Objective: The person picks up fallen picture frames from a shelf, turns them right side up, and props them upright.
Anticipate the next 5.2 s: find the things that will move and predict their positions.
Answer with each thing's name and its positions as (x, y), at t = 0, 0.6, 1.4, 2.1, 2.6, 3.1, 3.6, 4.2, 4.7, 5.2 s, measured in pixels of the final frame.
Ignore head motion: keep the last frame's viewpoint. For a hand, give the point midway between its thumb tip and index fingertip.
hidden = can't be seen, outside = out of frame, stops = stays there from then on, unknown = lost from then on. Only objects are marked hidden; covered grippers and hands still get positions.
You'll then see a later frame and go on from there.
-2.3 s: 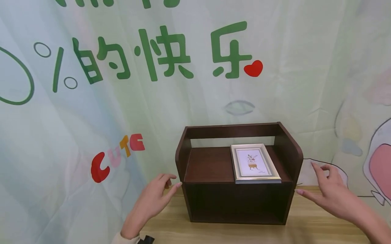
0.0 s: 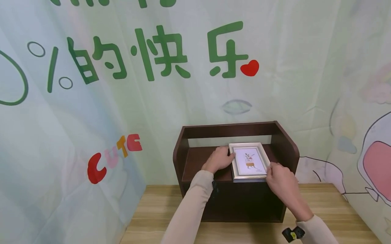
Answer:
silver picture frame with plant print: (250, 161) (250, 161) (247, 155) (243, 146) (243, 148) (243, 148) (243, 148) (241, 149) (238, 149) (236, 148)
left hand: (226, 153) (226, 150) (221, 141) (218, 133) (216, 135) (216, 140) (217, 154) (216, 147) (220, 143) (224, 141)
right hand: (260, 169) (261, 167) (259, 161) (255, 155) (253, 156) (253, 158) (254, 158) (250, 164) (240, 169) (233, 171)

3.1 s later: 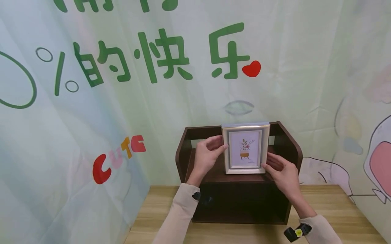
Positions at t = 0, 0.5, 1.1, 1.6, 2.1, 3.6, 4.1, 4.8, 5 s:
left hand: (218, 141) (220, 155) (218, 148) (223, 144) (227, 142) (232, 136) (232, 138) (237, 137) (245, 137)
right hand: (256, 159) (257, 159) (253, 165) (243, 170) (235, 172) (232, 172) (241, 158) (238, 154) (244, 155)

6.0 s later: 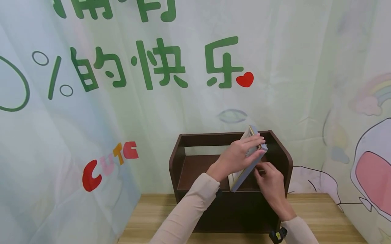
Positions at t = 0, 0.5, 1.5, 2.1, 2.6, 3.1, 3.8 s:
silver picture frame with plant print: (247, 159) (246, 158) (246, 157) (245, 157) (243, 157) (239, 156) (243, 155)
left hand: (256, 148) (255, 145) (232, 139) (227, 142) (219, 145) (213, 150) (216, 153)
right hand: (247, 167) (247, 167) (240, 168) (245, 166) (252, 159) (251, 152) (255, 149)

